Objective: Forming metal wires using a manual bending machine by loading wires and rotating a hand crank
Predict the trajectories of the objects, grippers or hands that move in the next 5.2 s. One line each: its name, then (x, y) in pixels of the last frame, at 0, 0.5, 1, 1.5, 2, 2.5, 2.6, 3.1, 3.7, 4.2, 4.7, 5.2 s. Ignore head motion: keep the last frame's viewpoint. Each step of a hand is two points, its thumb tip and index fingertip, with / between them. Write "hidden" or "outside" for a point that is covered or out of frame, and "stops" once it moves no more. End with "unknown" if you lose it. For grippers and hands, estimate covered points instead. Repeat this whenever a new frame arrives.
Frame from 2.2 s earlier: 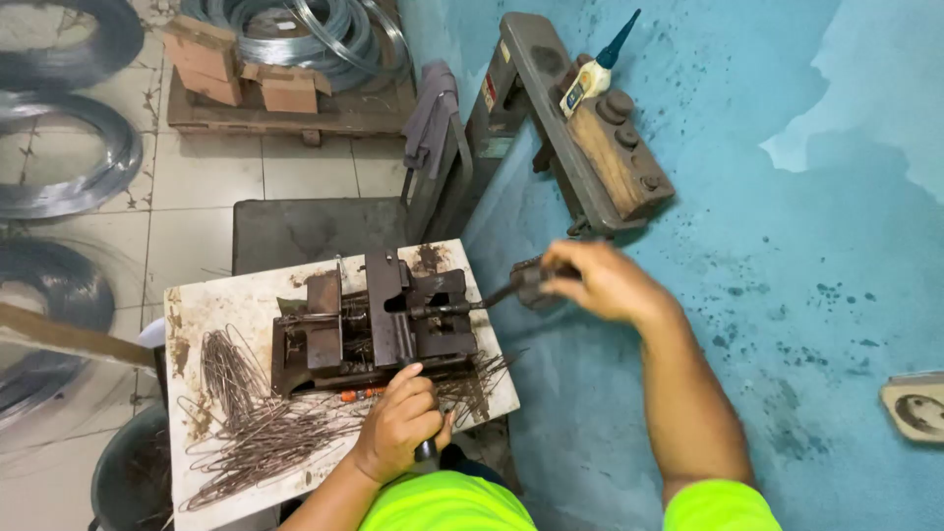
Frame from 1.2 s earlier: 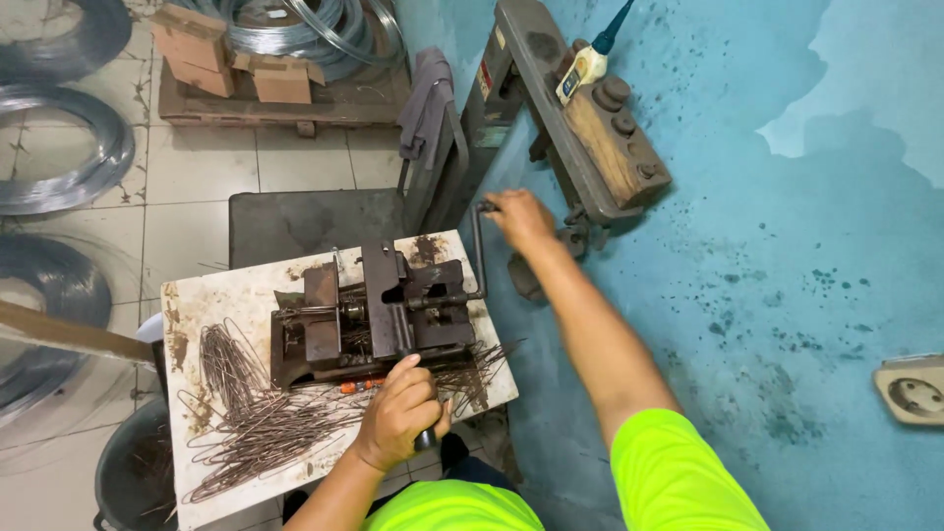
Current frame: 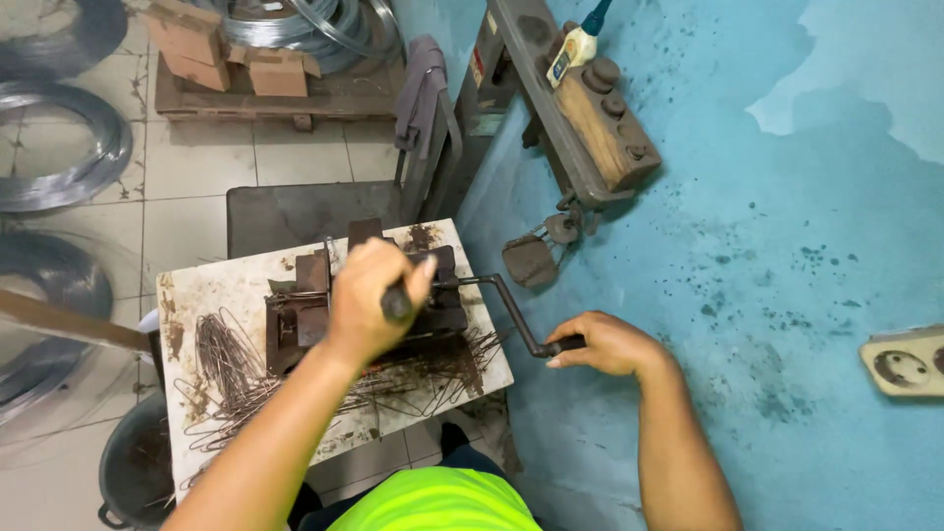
black metal hand crank: (515, 314) (494, 312) (475, 292) stops
metal clamp lever with black handle: (392, 288) (343, 147) stops
thin hairpin-shaped wire: hidden hidden hidden hidden (330, 401) (323, 368) (319, 362) (358, 345) (343, 340) (344, 293) stops
left hand: (430, 267)/(411, 287) (354, 157)/(328, 115) (314, 304)/(312, 294) (303, 434)/(292, 409) (303, 417)/(302, 412) (318, 354)/(315, 349) (306, 340)/(299, 339) (329, 367)/(316, 347) (325, 337)/(323, 338) (323, 324)/(307, 296) (357, 326)/(344, 293) (340, 324)/(340, 306)
right hand: (553, 366)/(551, 351) (497, 360)/(498, 335) (380, 410)/(392, 398) (365, 409)/(376, 405) (359, 410)/(360, 400) (342, 394)/(336, 370) (338, 389)/(333, 374) (402, 328)/(403, 326) (394, 360)/(390, 355) (397, 285)/(397, 280) (382, 299)/(382, 297) (428, 333)/(425, 324)

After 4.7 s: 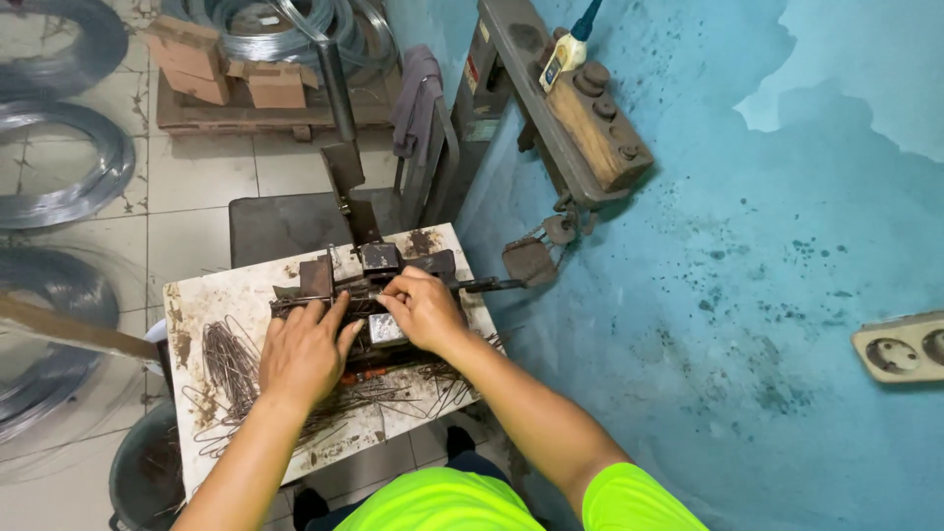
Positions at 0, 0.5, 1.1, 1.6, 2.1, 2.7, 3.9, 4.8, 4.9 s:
black metal hand crank: (487, 285) (487, 285) (483, 291) (470, 286) (471, 301) (471, 304) (474, 297) (471, 297) (475, 314)
metal clamp lever with black handle: (344, 149) (344, 149) (344, 149) (344, 149) (344, 149) (340, 147) (395, 317) stops
left hand: (359, 327)/(345, 295) (342, 327)/(342, 309) (341, 334)/(339, 310) (337, 335)/(341, 280) (344, 333)/(352, 275) (367, 74)/(330, 57) (442, 377)/(424, 391) stops
right hand: (383, 300)/(383, 298) (428, 331)/(425, 324) (479, 303)/(494, 317) (469, 306)/(462, 277) (477, 334)/(477, 320) (470, 367)/(471, 327) (490, 322)/(494, 324) (481, 328)/(478, 317) (481, 368)/(484, 353)

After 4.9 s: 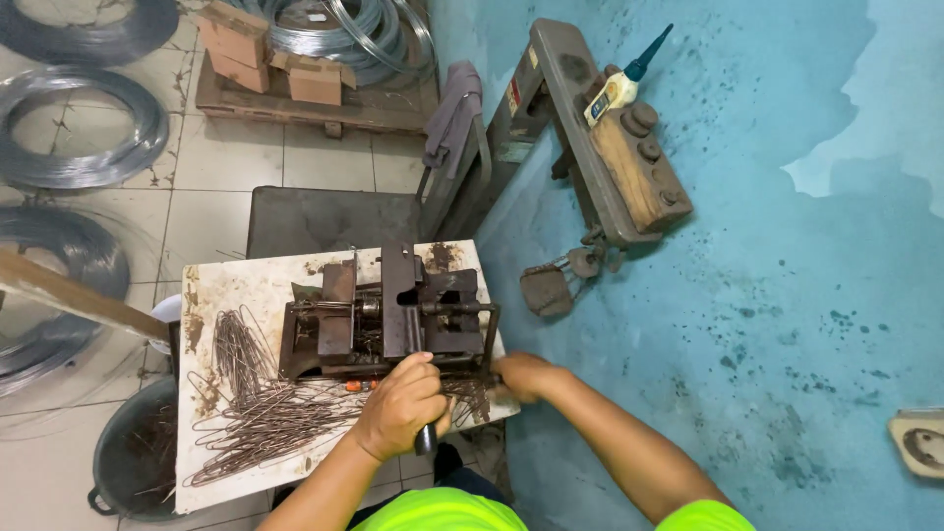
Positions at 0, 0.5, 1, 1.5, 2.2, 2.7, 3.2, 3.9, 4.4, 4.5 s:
black metal hand crank: (491, 339) (494, 264) (514, 342) (487, 307) (524, 306) (525, 294) (529, 355) (506, 316) stops
metal clamp lever with black handle: (413, 332) (414, 331) (414, 332) (416, 330) (414, 331) (416, 332) (408, 251) (389, 158) stops
left hand: (454, 400)/(436, 411) (458, 399)/(438, 412) (455, 400)/(437, 411) (458, 397)/(440, 409) (456, 400)/(439, 413) (458, 408)/(444, 410) (455, 219)/(420, 217) (381, 227)/(381, 175) (372, 313)/(380, 297) (369, 317)/(378, 296)
right hand: (490, 395)/(494, 378) (504, 232)/(508, 216) (556, 401)/(556, 394) (484, 327)/(491, 323) (560, 317)/(558, 305) (551, 287)/(547, 265) (547, 414)/(550, 396) (501, 369)/(510, 337) (433, 423)/(434, 401) (413, 428)/(414, 408)

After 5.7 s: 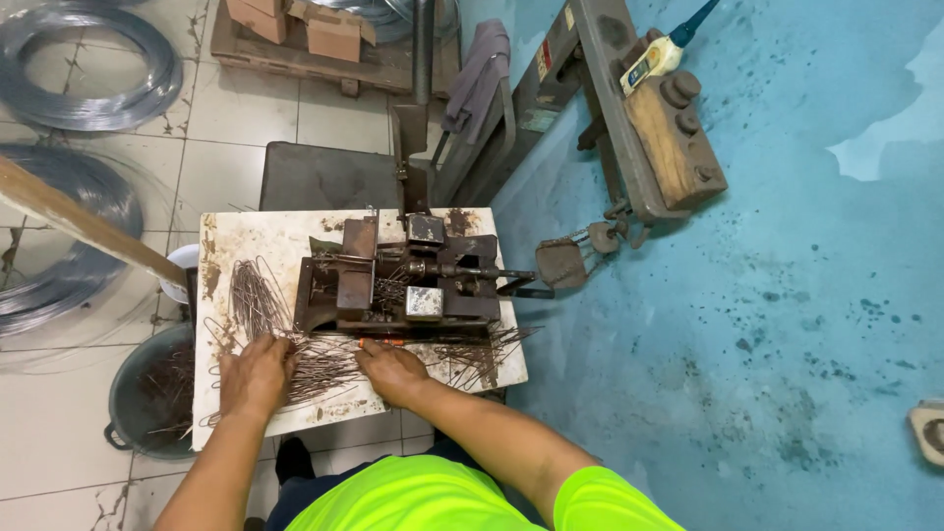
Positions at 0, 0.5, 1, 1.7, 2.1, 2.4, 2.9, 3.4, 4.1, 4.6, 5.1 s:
black metal hand crank: (516, 283) (516, 283) (516, 283) (516, 283) (516, 283) (516, 283) (516, 283) (521, 285) (512, 240) (504, 295) (529, 319)
thin hairpin-shaped wire: hidden hidden (351, 341) (400, 274) (393, 260) (396, 265) (396, 263) (395, 263) (399, 268) hidden hidden
left hand: (294, 360)/(289, 348) (299, 360)/(296, 356) (343, 333)/(342, 327) (365, 280)/(359, 268) (387, 299)/(383, 263) (394, 303)/(387, 265) (386, 293)/(385, 278) (378, 293)/(381, 272) (378, 297)/(393, 254) (409, 249)/(395, 213) (472, 54)/(444, 27)
right hand: (371, 368)/(362, 362) (372, 371)/(373, 363) (356, 376)/(353, 344) (459, 288)/(460, 286) (431, 267)/(431, 266) (428, 268)/(430, 266) (385, 331)/(392, 328) (524, 313)/(537, 288) (511, 292)/(520, 238) (495, 349)/(504, 310) (558, 383)/(545, 360)

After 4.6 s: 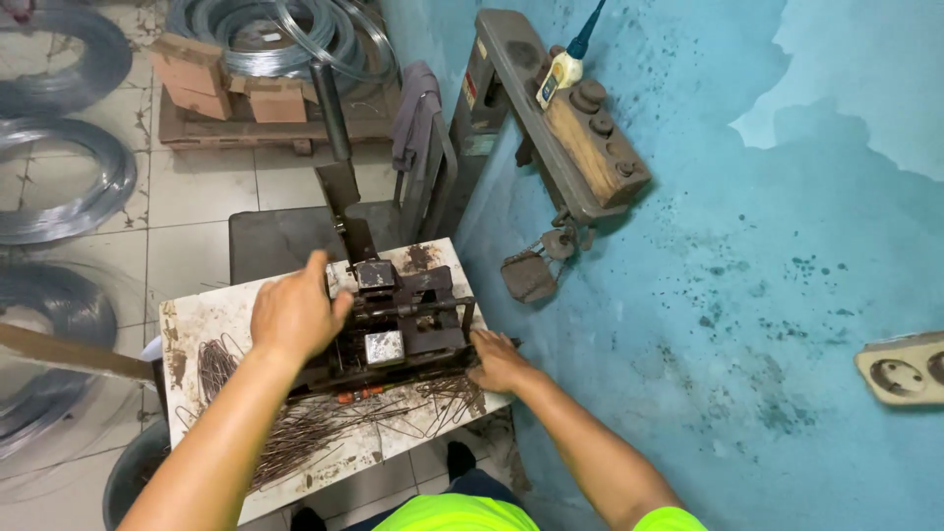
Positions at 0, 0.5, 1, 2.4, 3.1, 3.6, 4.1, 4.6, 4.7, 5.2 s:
black metal hand crank: (468, 322) (486, 340) (462, 253) (472, 324) (461, 338) (455, 267) (471, 330) (504, 339) (507, 342) (483, 323)
metal clamp lever with black handle: (339, 168) (340, 171) (386, 327) (390, 336) (388, 336) (391, 335) (393, 335) (391, 297) (372, 251) (338, 175)
left hand: (346, 301)/(328, 270) (361, 112)/(333, 91) (436, 393)/(414, 400) (433, 392)/(415, 408) (432, 395)/(418, 405) (435, 390)/(413, 409) (438, 394)/(422, 404) (421, 276)/(402, 295) (405, 214)/(377, 220) (349, 202)/(322, 155)
right hand: (466, 377)/(470, 336) (521, 400)/(506, 379) (472, 217)/(470, 201) (531, 384)/(531, 379) (508, 406)/(510, 397) (464, 249)/(463, 236) (510, 397)/(512, 378) (530, 351)/(553, 381) (527, 353)/(547, 383) (478, 371)/(486, 342)

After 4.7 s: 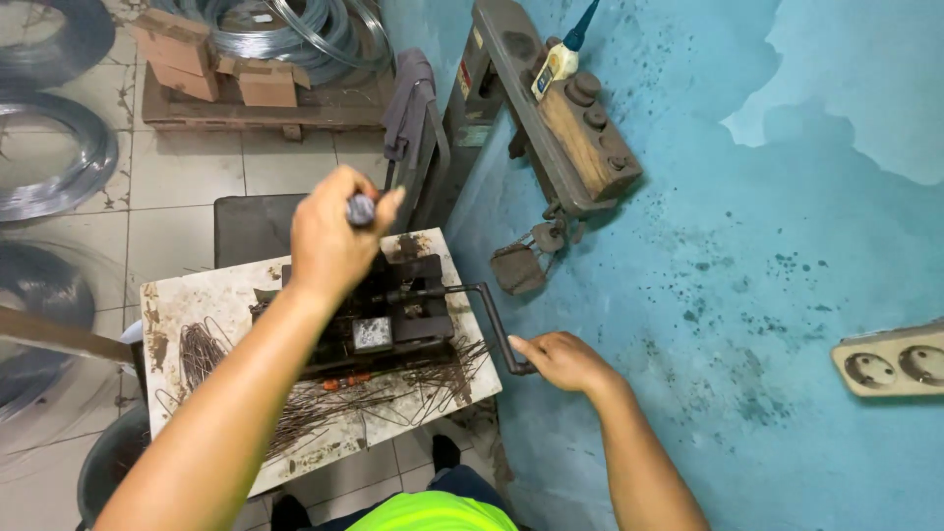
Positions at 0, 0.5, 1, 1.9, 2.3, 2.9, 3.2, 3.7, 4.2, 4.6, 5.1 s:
black metal hand crank: (499, 327) (474, 310) (444, 302) stops
metal clamp lever with black handle: (363, 236) (330, 158) stops
thin hairpin-shaped wire: hidden hidden hidden hidden hidden hidden (214, 354) (192, 346) (260, 344) (318, 315) (330, 305)
left hand: (399, 199)/(370, 203) (342, 185)/(314, 136) (245, 377)/(231, 367) (259, 402)/(249, 391) (219, 403)/(209, 396) (230, 395)/(214, 407) (213, 371)/(216, 379) (183, 335)/(179, 350) (223, 314)/(217, 300) (274, 315)/(270, 305) (289, 324)/(290, 302)
right hand: (516, 343)/(535, 373) (466, 360)/(475, 332) (337, 416)/(329, 403) (336, 406)/(339, 411) (313, 415)/(314, 406) (311, 414)/(309, 408) (317, 411)/(316, 406) (322, 412)/(325, 406) (298, 376)/(294, 376) (376, 321)/(374, 315) (381, 300)/(385, 298)

